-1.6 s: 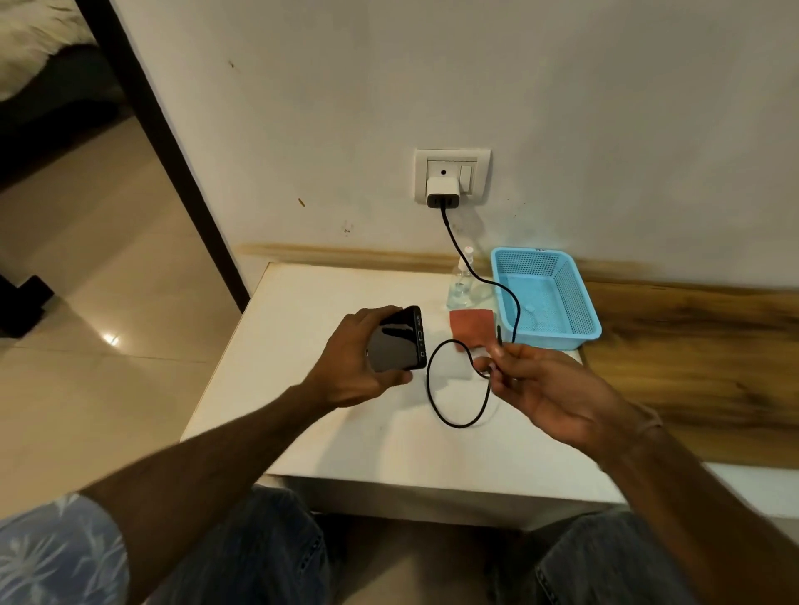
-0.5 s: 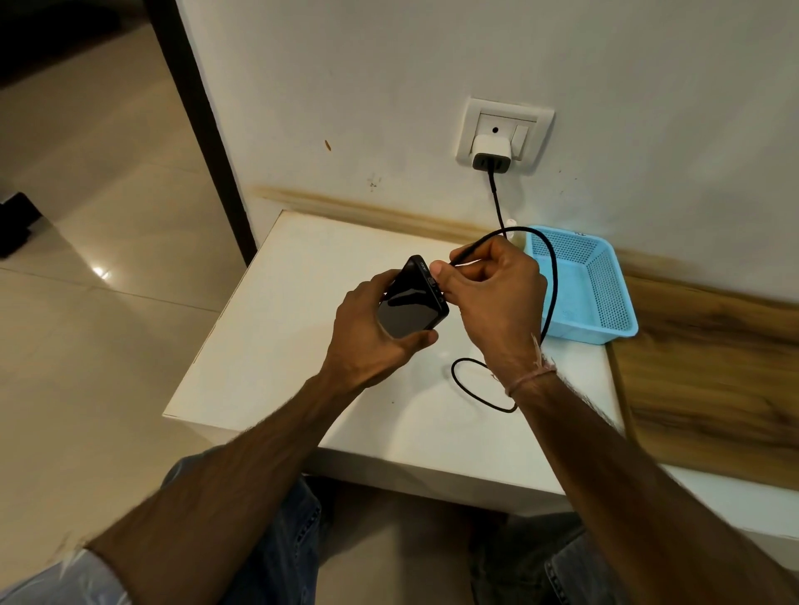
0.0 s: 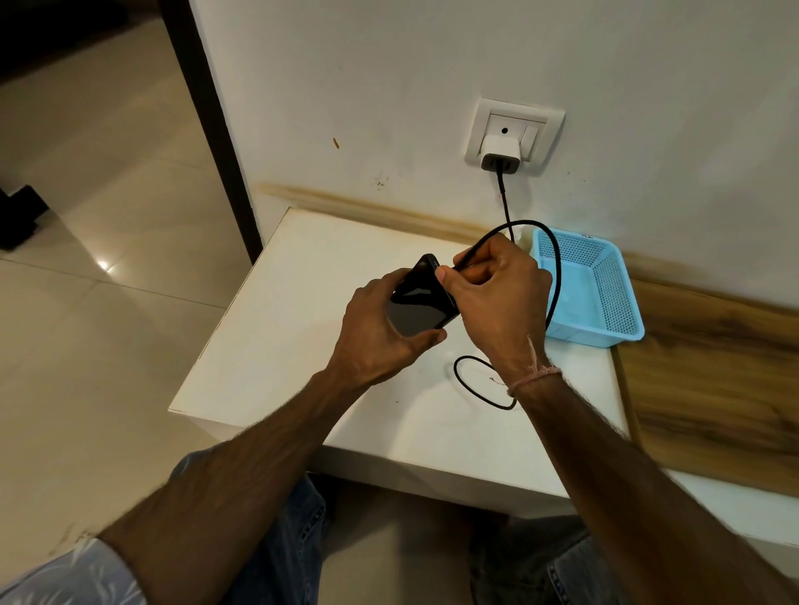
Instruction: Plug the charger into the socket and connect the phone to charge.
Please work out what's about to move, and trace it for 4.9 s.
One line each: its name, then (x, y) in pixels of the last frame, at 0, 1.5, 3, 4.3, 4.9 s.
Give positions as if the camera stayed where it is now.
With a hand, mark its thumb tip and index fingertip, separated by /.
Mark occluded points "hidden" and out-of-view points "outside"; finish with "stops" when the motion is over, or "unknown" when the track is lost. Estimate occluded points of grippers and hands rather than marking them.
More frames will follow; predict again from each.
black smartphone: (422, 297) (390, 270) (395, 238) (380, 235) (380, 235)
black charging cable: (554, 299) (491, 386) (501, 399) (516, 358) (516, 358)
left hand: (443, 330)/(409, 272) (371, 291)/(378, 253) (372, 258)/(377, 213) (438, 363)/(445, 314) (440, 338)/(445, 296)
right hand: (441, 260)/(460, 259) (404, 298)/(412, 263) (400, 262)/(421, 220) (530, 178)/(526, 162) (521, 175)/(513, 163)

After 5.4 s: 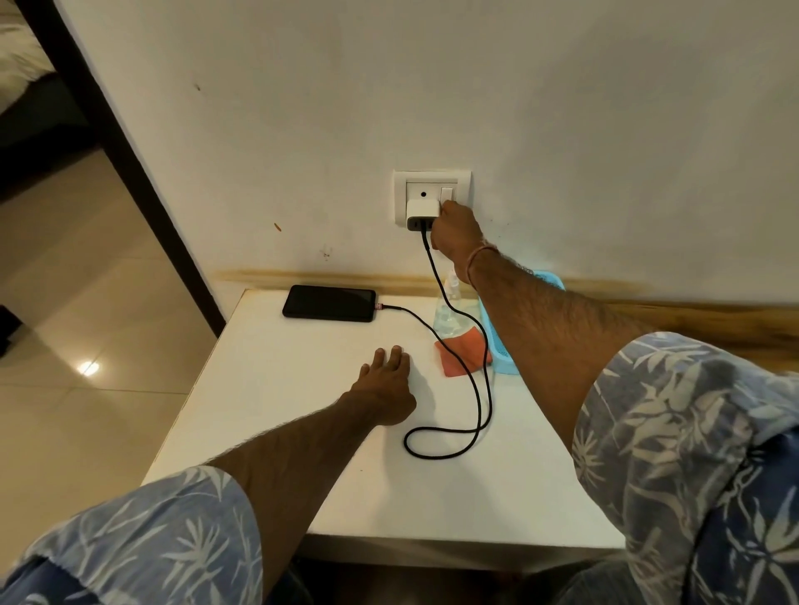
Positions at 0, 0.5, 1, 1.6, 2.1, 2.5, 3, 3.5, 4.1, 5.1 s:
black smartphone: (330, 303) (330, 303) (330, 303) (330, 303) (345, 304) stops
black charging cable: (478, 399) (478, 399) (478, 399) (478, 399) (468, 440) stops
left hand: (401, 394)/(402, 350) (403, 395)/(402, 349) (402, 395)/(403, 350) (372, 380)/(374, 351) (331, 327)/(328, 281) (333, 325)/(335, 289) stops
right hand: (439, 230)/(433, 216) (440, 235)/(432, 214) (447, 239)/(443, 224) (438, 351)/(417, 339) (389, 318)/(390, 304) (382, 310)/(384, 302) (377, 308)/(380, 304) stops

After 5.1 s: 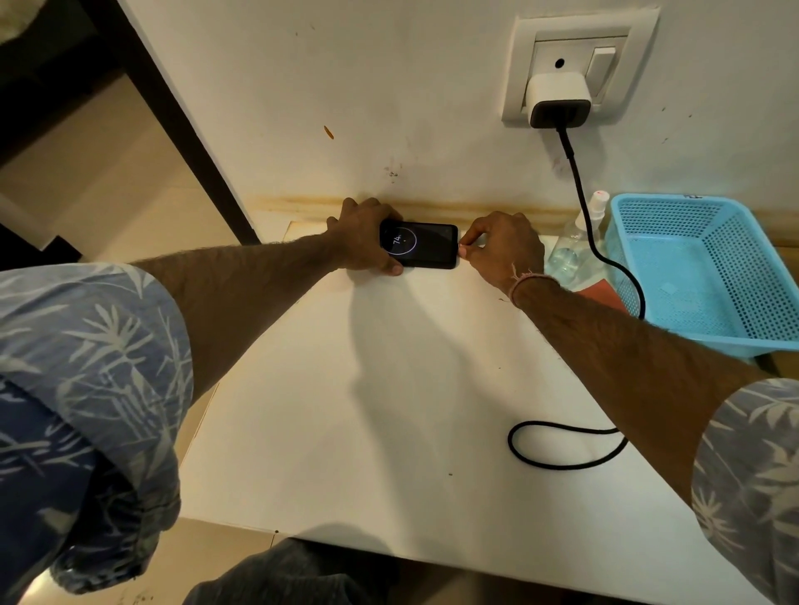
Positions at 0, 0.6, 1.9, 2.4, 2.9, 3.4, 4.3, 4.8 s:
black smartphone: (417, 244) (418, 244) (418, 244) (398, 237) stops
black charging cable: (587, 429) (586, 430) (586, 430) (592, 432) (542, 438) (433, 372) (404, 300) (401, 274)
left hand: (400, 270)/(397, 221) (402, 270)/(397, 221) (401, 269)/(398, 219) (462, 315)/(464, 272) (498, 438)/(499, 429) (335, 360)/(336, 354) (351, 303)/(362, 289) (354, 268)/(357, 268)
right hand: (459, 246)/(462, 242) (458, 245)/(463, 240) (459, 245)/(465, 241) (478, 289)/(471, 259) (580, 446)/(546, 404) (477, 370)/(453, 327) (460, 297)/(444, 287) (461, 269)/(448, 257)

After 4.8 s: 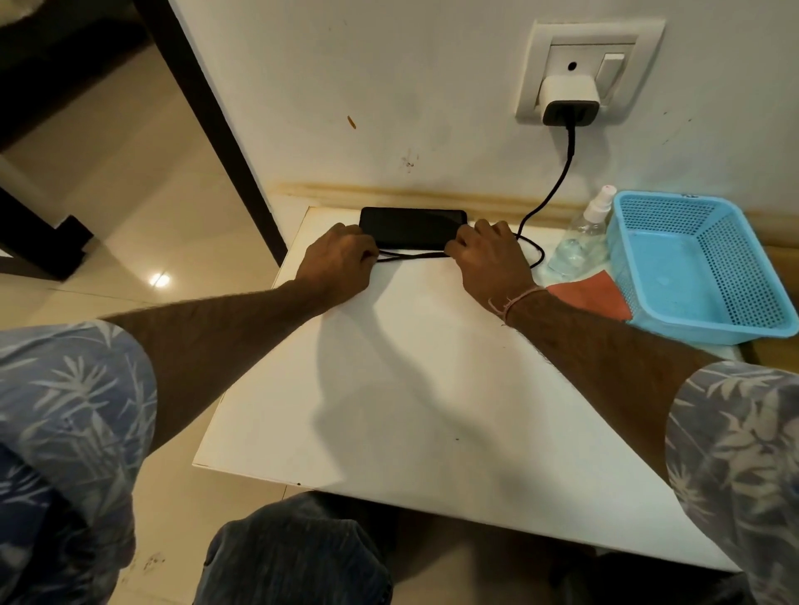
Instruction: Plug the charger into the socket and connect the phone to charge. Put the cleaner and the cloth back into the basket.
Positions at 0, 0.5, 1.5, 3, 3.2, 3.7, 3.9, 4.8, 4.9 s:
black charging cable: (418, 256) (420, 249) (416, 256) (466, 259) stops
clear spray bottle: (582, 237) (582, 237) (582, 237) (659, 130) (700, 127) (663, 193) (660, 191) (667, 196) (667, 196)
left hand: (370, 251)/(372, 251) (372, 242)/(373, 243) (387, 277)/(380, 244) (663, 136)/(654, 129) (699, 126)/(678, 134) (660, 183)/(634, 196) (659, 182)/(631, 193) (561, 316)/(546, 286) (561, 316)/(541, 296)
right hand: (471, 255)/(459, 244) (469, 251)/(458, 236) (431, 273)/(433, 247) (655, 147)/(674, 113) (684, 146)/(706, 116) (653, 212)/(662, 187) (652, 206)/(662, 180) (641, 303)/(634, 270) (626, 330)/(612, 297)

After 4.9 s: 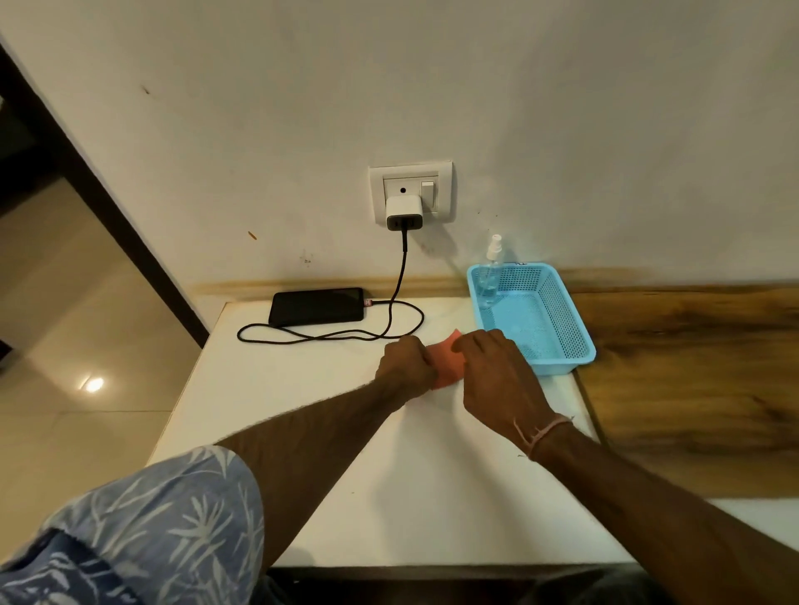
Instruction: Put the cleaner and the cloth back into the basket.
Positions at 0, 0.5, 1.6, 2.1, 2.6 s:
red cloth: (446, 359) (426, 366) (505, 308) (506, 306) (524, 305)
left hand: (436, 370)/(422, 355) (422, 373)/(422, 373) (489, 335)/(483, 304) (490, 324)/(488, 304) (477, 311)/(495, 298)
right hand: (473, 375)/(459, 351) (413, 412)/(422, 364) (520, 316)/(514, 299) (511, 312)/(515, 285) (570, 299)/(560, 295)

